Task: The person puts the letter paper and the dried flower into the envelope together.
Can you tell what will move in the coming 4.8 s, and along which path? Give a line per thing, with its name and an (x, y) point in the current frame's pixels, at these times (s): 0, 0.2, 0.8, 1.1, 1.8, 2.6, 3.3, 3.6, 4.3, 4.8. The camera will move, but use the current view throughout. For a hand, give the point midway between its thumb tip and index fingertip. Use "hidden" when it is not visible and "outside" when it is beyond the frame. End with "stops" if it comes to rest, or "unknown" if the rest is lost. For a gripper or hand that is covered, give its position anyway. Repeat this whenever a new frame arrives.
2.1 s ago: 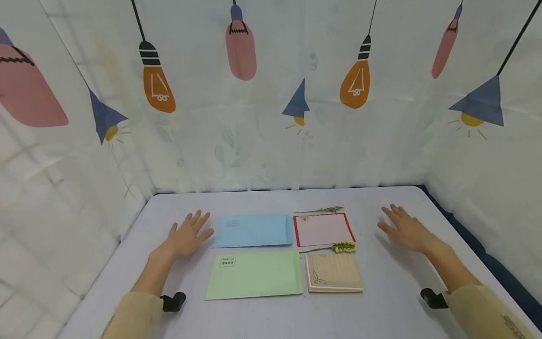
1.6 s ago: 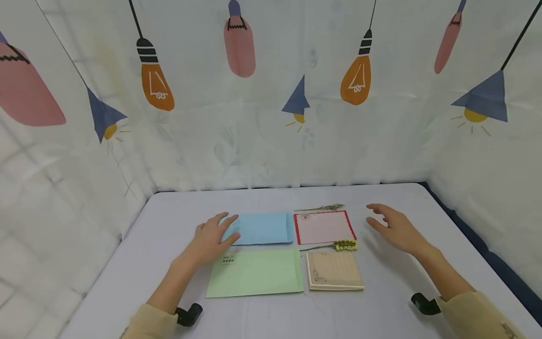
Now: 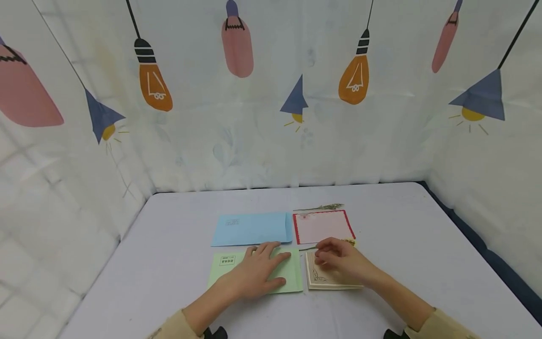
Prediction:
right hand: (311, 256) (308, 258) (303, 262) (301, 262) (295, 266) (289, 272) (286, 269) (285, 269) (293, 267) (306, 264)

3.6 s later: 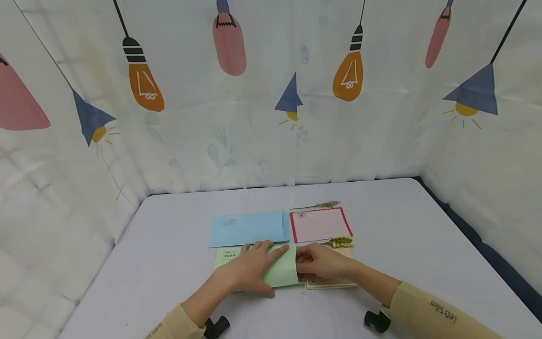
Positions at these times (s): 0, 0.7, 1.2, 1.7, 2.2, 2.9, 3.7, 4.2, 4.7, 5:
beige folded letter paper: (329, 283) (329, 283) (329, 283) (329, 283) (329, 283) (329, 283) (328, 269) stops
right hand: (283, 269) (291, 267) (304, 263) (319, 258) (331, 251) (335, 251) (339, 258) (339, 262) (340, 257) (341, 255)

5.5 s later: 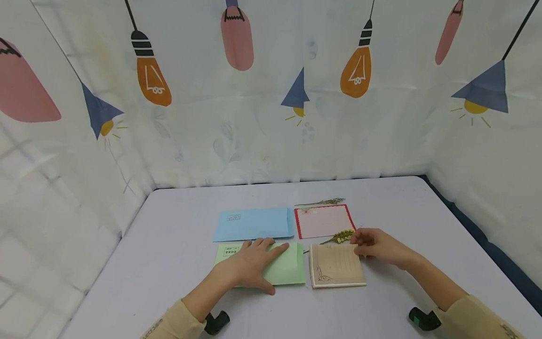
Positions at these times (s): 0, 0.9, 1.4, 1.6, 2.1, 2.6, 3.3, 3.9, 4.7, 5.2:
beige folded letter paper: (337, 265) (332, 260) (329, 261) (327, 262) (324, 264) (324, 264) (313, 265) (308, 265) stops
right hand: (346, 251) (344, 249) (340, 249) (339, 249) (336, 251) (334, 251) (323, 251) (318, 251) (308, 254) (304, 253)

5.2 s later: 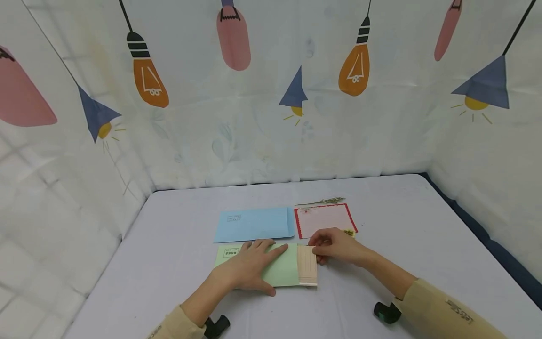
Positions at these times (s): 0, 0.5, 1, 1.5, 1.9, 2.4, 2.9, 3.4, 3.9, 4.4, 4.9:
right hand: (304, 253) (301, 252) (298, 254) (292, 254) (290, 255) (289, 257) (291, 262) (302, 258) (311, 252) (318, 246) (334, 234)

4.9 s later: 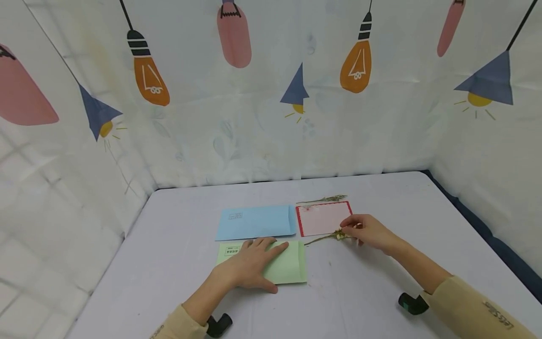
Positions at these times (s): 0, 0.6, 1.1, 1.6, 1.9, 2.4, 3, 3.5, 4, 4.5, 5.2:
yellow dried flower sprig: (339, 234) (338, 234) (337, 235) (336, 236) (335, 239) (336, 241) (340, 243) (335, 248) (333, 249) (338, 247) (328, 249)
right hand: (335, 232) (338, 235) (340, 243) (340, 244) (340, 246) (339, 245) (345, 246) (341, 251) (338, 252) (341, 249) (332, 250)

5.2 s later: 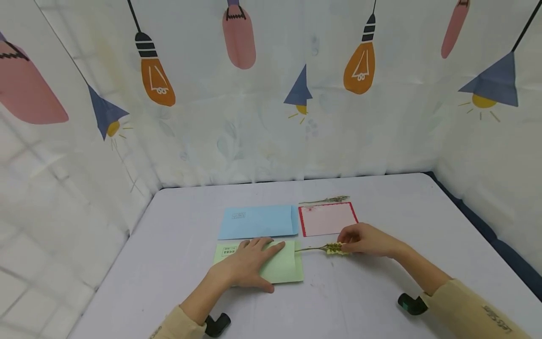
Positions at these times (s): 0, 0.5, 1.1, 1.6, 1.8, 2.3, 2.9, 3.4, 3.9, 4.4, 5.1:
yellow dried flower sprig: (330, 249) (320, 251) (311, 256) (304, 258) (303, 258) (302, 258) (301, 258) (299, 259) (298, 259) (298, 263) hidden
right hand: (334, 250) (322, 253) (313, 256) (308, 258) (308, 258) (306, 259) (302, 258) (295, 259) (290, 258) (287, 258) (289, 262)

